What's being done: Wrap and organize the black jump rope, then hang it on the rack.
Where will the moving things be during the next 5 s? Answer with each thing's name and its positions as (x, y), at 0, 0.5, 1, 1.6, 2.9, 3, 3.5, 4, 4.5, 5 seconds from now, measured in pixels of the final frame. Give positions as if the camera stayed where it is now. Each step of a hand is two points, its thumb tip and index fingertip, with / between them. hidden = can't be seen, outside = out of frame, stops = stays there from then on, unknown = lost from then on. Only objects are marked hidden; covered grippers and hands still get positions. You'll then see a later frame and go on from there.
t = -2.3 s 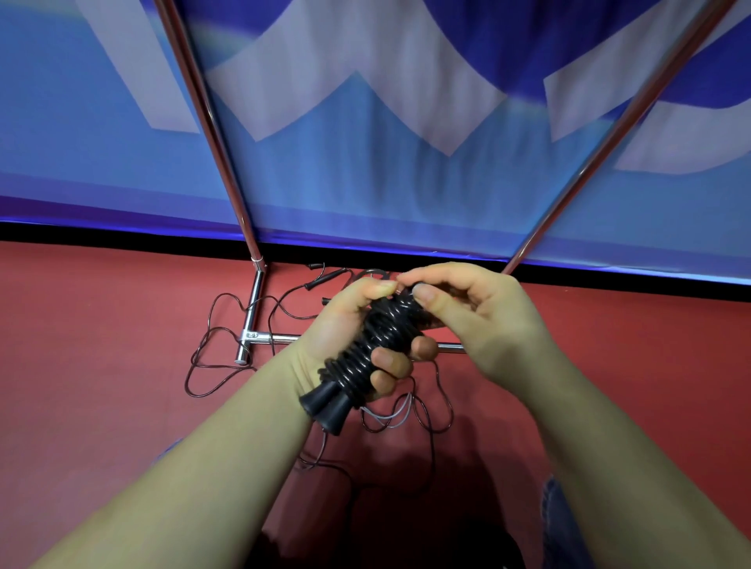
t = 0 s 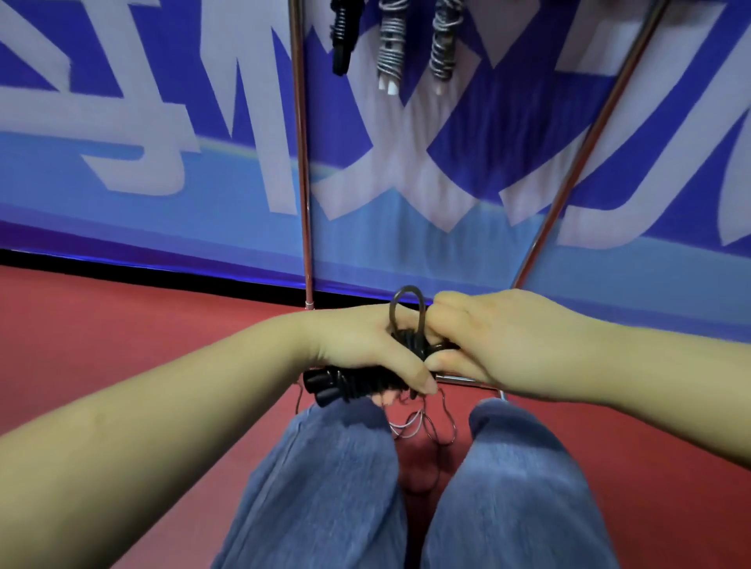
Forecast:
coiled black jump rope: hidden hidden (387, 358) (398, 370) (384, 417) (385, 418) (384, 416) (387, 406) (392, 397) (381, 418)

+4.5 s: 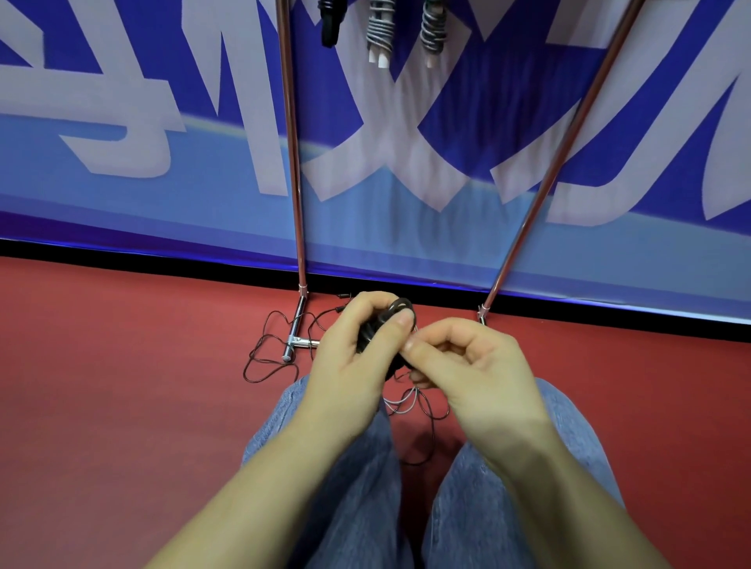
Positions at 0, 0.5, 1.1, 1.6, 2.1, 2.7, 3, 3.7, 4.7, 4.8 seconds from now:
coiled black jump rope: (390, 358) (380, 378) (396, 385) (416, 382) (417, 385) (418, 384) (415, 381) (406, 377) (417, 371) (418, 368)
left hand: (408, 308)/(413, 317) (398, 306)/(406, 325) (417, 311)/(423, 324) (421, 317)/(439, 319) (411, 311)/(428, 315) (406, 305)/(436, 319) (424, 319)/(423, 288) (425, 349)/(406, 336) (401, 306)/(412, 298) (403, 303)/(412, 294)
right hand: (395, 341)/(400, 350) (403, 333)/(410, 313) (421, 322)/(408, 329) (426, 320)/(428, 321) (412, 321)/(421, 318) (406, 329)/(407, 322) (403, 340)/(401, 330) (403, 357)/(403, 323) (398, 329)/(407, 313) (398, 329)/(407, 311)

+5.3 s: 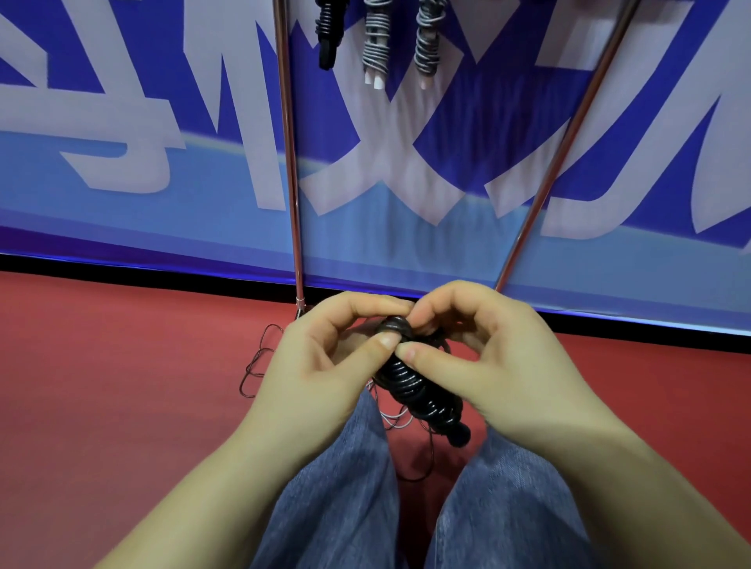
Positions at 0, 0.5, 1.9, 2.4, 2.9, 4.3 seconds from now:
coiled black jump rope: (417, 385) (419, 381) hidden hidden (365, 358) (364, 369)

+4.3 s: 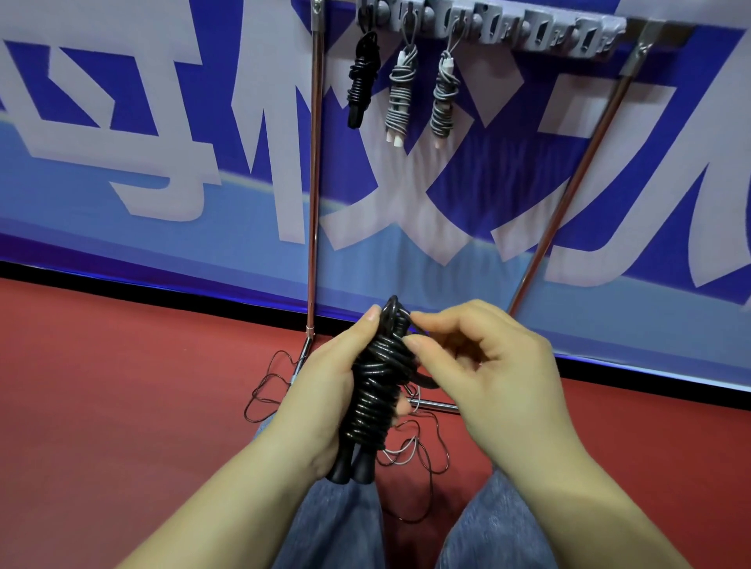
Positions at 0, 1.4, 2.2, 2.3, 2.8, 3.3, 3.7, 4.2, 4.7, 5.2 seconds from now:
coiled black jump rope: (375, 389) (422, 239) (507, 97) (504, 99) (501, 110) (489, 115) (490, 103) (490, 103) (490, 103) hidden
left hand: (389, 312)/(424, 340) (449, 229)/(453, 230) (535, 13)/(536, 12) (529, 17)/(528, 18) (509, 34)/(510, 39) (504, 58)/(497, 55) (487, 11)/outside (462, 84)/(465, 61) (408, 238)/(409, 216) (380, 335)/(378, 321)
right hand: (406, 340)/(403, 326) (475, 131)/(468, 146) outside outside (525, 13)/(523, 29) (517, 35)/(520, 33) (511, 57)/(519, 21) (480, 110)/(494, 64) (421, 248)/(427, 218) (400, 340)/(404, 319)

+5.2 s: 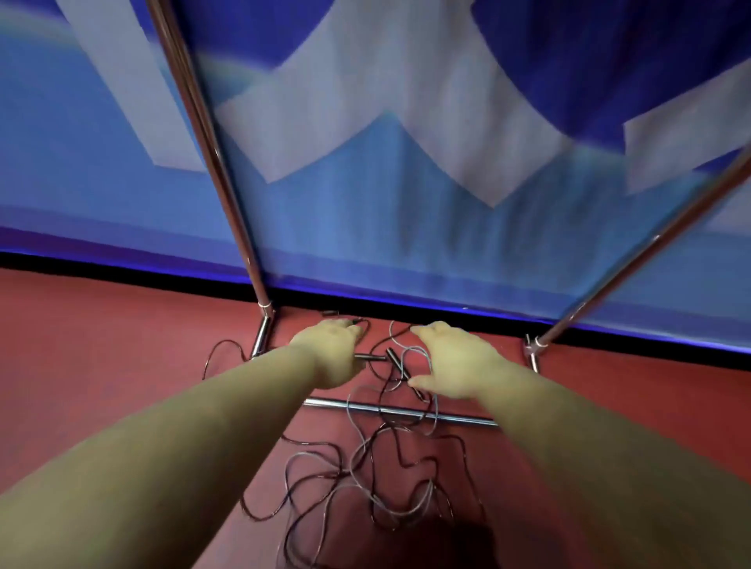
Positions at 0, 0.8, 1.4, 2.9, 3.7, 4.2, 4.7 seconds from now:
loose black jump rope: (375, 475) (386, 463) (382, 449) (363, 509) outside (403, 519) (429, 487)
left hand: (366, 360)/(363, 323) (378, 462)/(369, 463) (349, 430)/(338, 438) (368, 363)/(367, 371) (370, 346)/(379, 366) (425, 369)/(437, 409) (464, 445)/(404, 488)
right hand: (406, 378)/(412, 324) (407, 454)/(407, 440) (421, 429)/(422, 425) (473, 451)/(516, 396) (414, 513)/(401, 462) (451, 429)/(443, 435) (446, 464)/(444, 460)

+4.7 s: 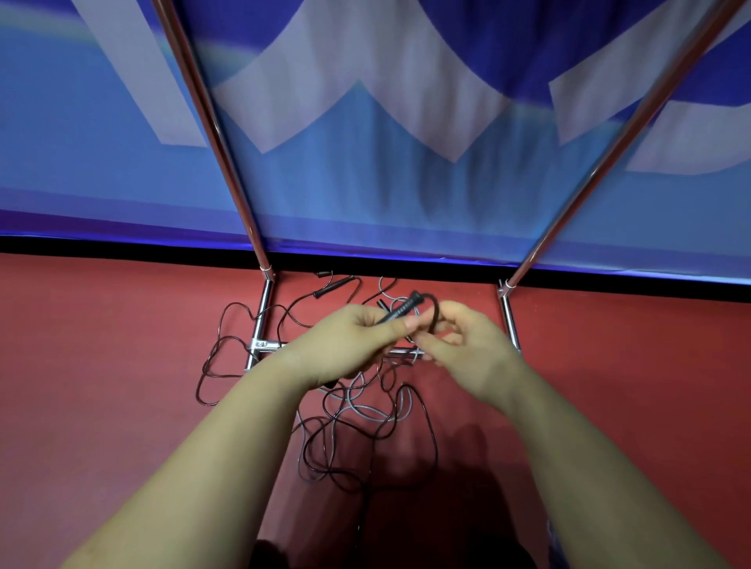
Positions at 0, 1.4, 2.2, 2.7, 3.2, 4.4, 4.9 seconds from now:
loose black jump rope: (393, 328) (356, 338) (372, 352) (377, 353) (360, 339) (354, 340) (368, 345)
left hand: (420, 315)/(381, 341) (370, 291)/(384, 297) (400, 342)/(413, 347) (403, 356)/(419, 359) (371, 291)/(390, 286) (370, 283)/(380, 276) (402, 341)/(415, 334)
right hand: (412, 338)/(409, 332) (393, 370)/(378, 352) (433, 307)/(430, 291) (485, 290)/(492, 273) (394, 383)/(384, 374) (386, 376)/(387, 387) (453, 285)/(449, 294)

